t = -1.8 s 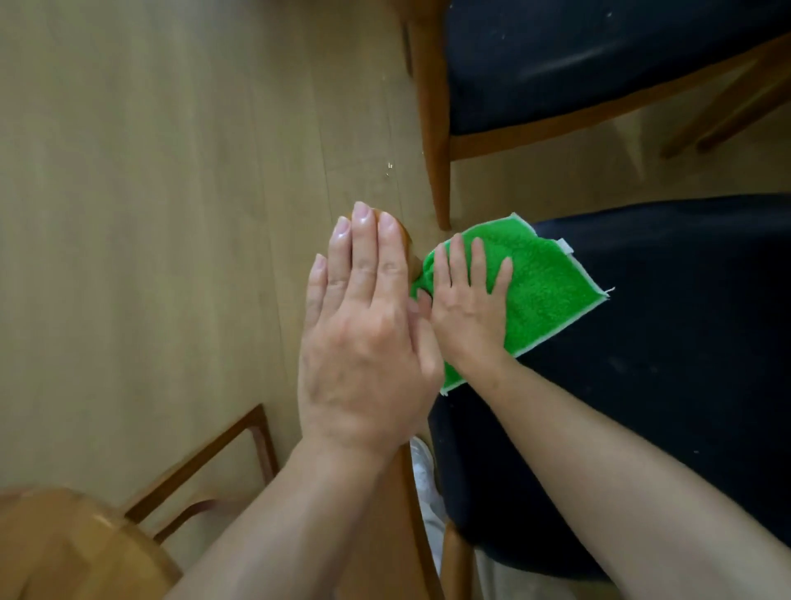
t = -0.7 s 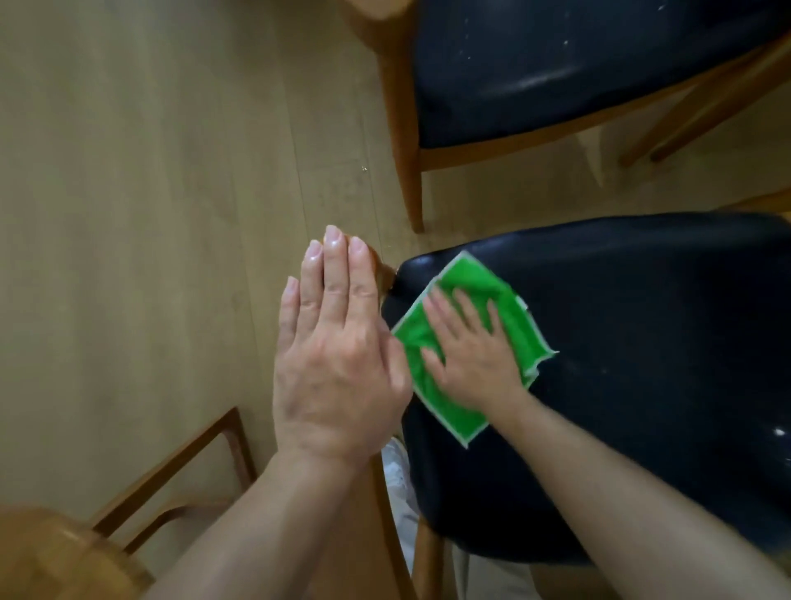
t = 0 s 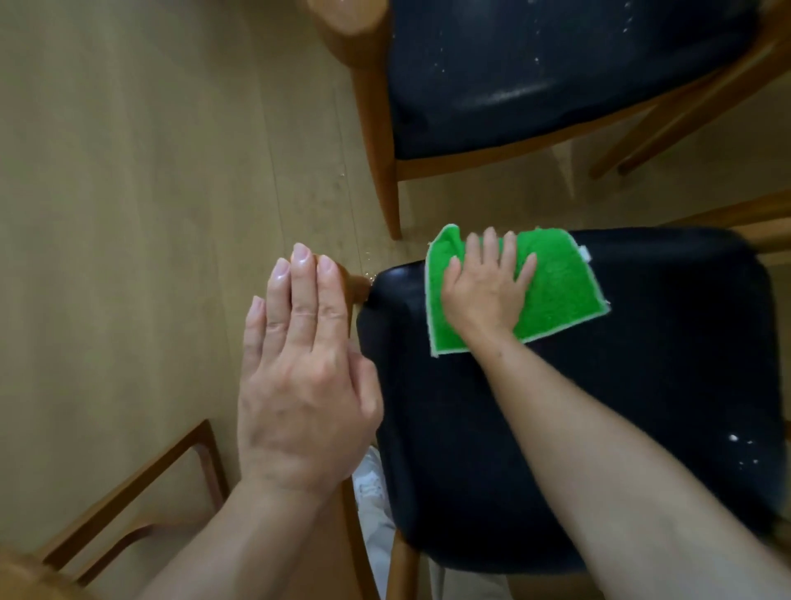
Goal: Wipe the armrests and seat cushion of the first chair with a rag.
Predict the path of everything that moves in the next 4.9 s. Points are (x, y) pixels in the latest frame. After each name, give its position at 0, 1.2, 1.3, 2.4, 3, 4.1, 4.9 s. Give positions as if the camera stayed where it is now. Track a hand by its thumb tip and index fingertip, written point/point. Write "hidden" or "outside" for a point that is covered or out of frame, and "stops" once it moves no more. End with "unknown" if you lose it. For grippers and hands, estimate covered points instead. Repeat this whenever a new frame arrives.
green cleaning rag: (513, 289) (444, 464) (436, 384) (467, 459) (498, 462) (593, 339) (528, 304)
left hand: (349, 345)/(312, 259) (352, 346)/(316, 258) (352, 345)/(316, 256) (348, 336)/(310, 245) (453, 373)/(451, 302) (438, 407)/(423, 305) (438, 409)/(421, 305)
right hand: (454, 262)/(475, 239) (399, 501)/(379, 452) (389, 408)/(383, 354) (420, 489)/(427, 431) (436, 473)/(455, 416) (543, 330)/(586, 297) (475, 296)/(498, 253)

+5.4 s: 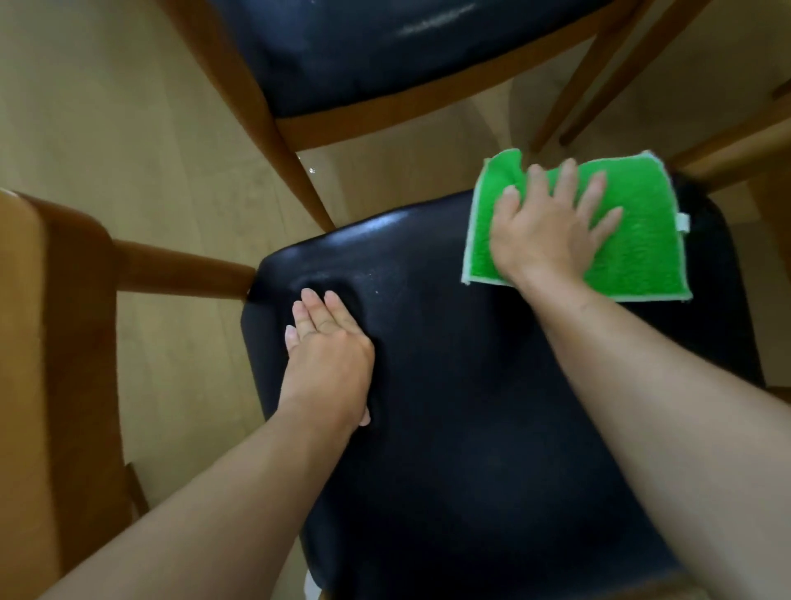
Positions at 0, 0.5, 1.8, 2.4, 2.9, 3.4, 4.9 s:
green cleaning rag: (578, 229) (471, 238) (710, 397) (627, 510) (532, 487) (692, 315) (646, 235)
right hand: (510, 193)/(533, 170) (421, 229)/(432, 184) (703, 373)/(757, 353) (573, 487)/(624, 444) (471, 469)/(526, 425) (678, 284)/(735, 261) (613, 234)/(637, 184)

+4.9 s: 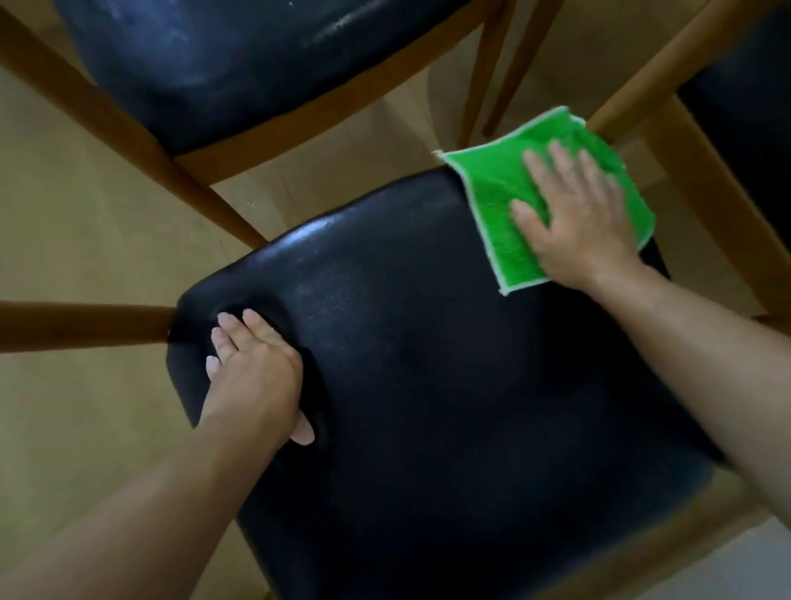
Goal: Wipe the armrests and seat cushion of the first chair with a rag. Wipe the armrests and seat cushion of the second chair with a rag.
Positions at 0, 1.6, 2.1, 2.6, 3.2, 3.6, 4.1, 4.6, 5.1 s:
green cleaning rag: (546, 200) (387, 535) (565, 470) outside hidden hidden outside outside hidden
right hand: (515, 204)/(530, 155) outside/(369, 506) (511, 529)/(542, 459) outside unknown

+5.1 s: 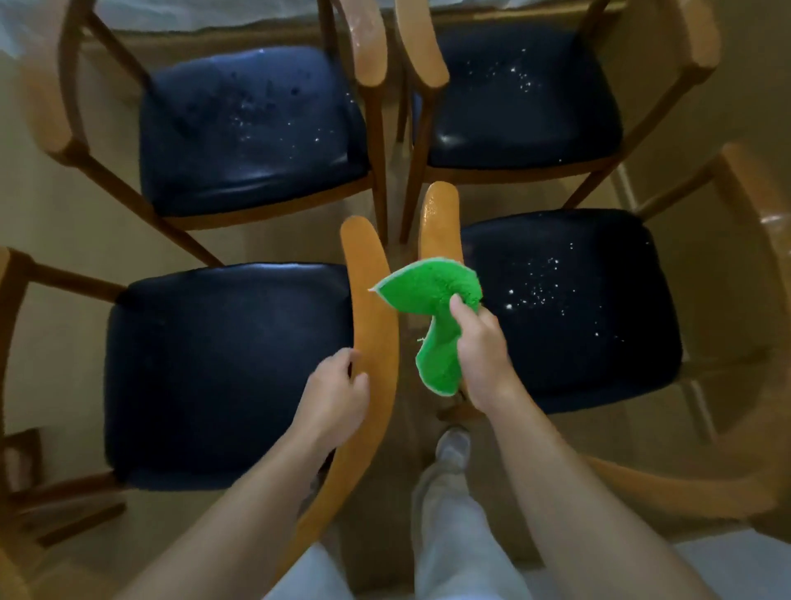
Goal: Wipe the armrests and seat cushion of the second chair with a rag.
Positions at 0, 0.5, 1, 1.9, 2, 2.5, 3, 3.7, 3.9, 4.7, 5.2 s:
green cleaning rag: (438, 309) (426, 204) (427, 211) (439, 292) (442, 300) (430, 237) (444, 319) (445, 317) (448, 327) (435, 268) (431, 200)
left hand: (365, 363)/(359, 344) (391, 262)/(371, 230) stops
right hand: (446, 297)/(425, 306) (409, 223)/(409, 201) (421, 215)/(428, 174) (416, 291)/(430, 244) (417, 301)/(433, 254) (414, 233)/(426, 187) (419, 318)/(439, 260) (418, 323)/(439, 261) (421, 330)/(444, 274) (416, 260)/(469, 226) (425, 173)/(451, 167)

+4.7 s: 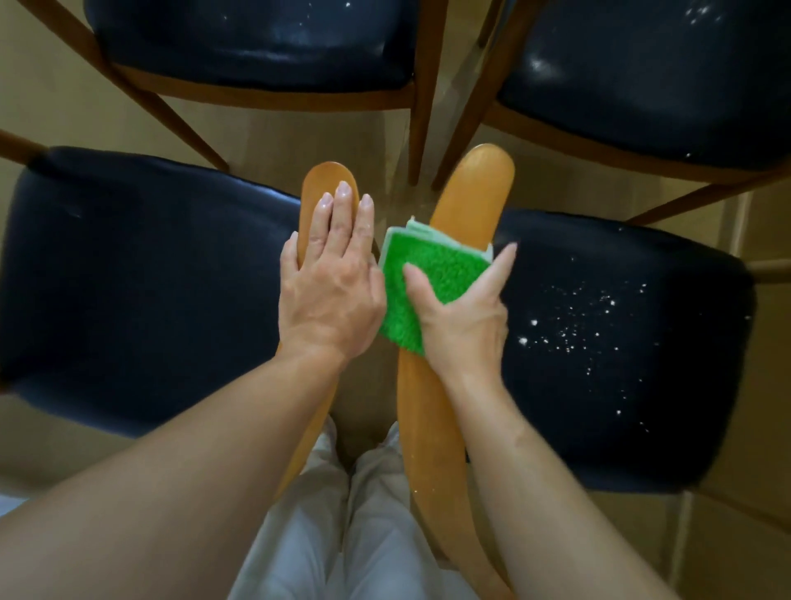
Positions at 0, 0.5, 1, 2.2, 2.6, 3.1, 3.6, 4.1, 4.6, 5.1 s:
green cleaning rag: (433, 287) (469, 170) (415, 409) (444, 483) outside (485, 578) (508, 590) outside outside outside
left hand: (372, 256)/(358, 197) (369, 258)/(359, 198) (373, 257)/(359, 197) (519, 370)/(522, 300) (514, 369)/(513, 312) (514, 367)/(507, 319) (511, 364)/(502, 321) (512, 366)/(503, 324) (504, 362)/(494, 334) (564, 545)/(541, 510)
right hand: (406, 269)/(509, 236) (473, 123)/(522, 125) (384, 398)/(478, 337) (415, 431)/(494, 419) (524, 589)/outside (500, 516)/(487, 527) (504, 535)/(500, 558) outside outside (561, 592)/(551, 579)

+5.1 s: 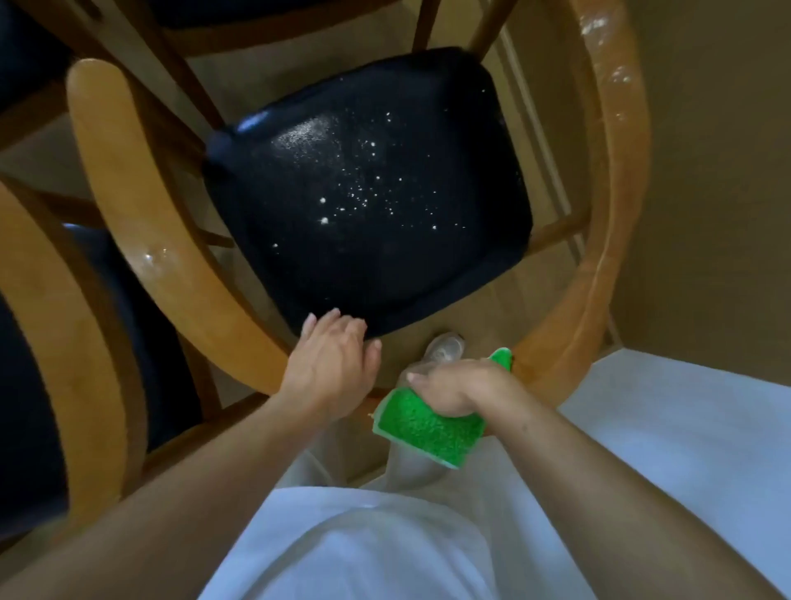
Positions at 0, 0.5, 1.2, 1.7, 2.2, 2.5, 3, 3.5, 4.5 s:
green cleaning rag: (439, 414) (565, 333) (597, 194) (619, 155) (591, 12) (614, 38) outside outside outside
left hand: (378, 337)/(367, 328) (541, 308)/(537, 341) (611, 240)/(592, 234) (667, 123)/(644, 166) outside/(619, 11) (628, 19)/(628, 34) outside outside outside
right hand: (411, 372)/(425, 373) (545, 311)/(570, 265) (631, 154)/(655, 136) (630, 132)/(614, 146) outside (598, 37)/outside outside outside unknown

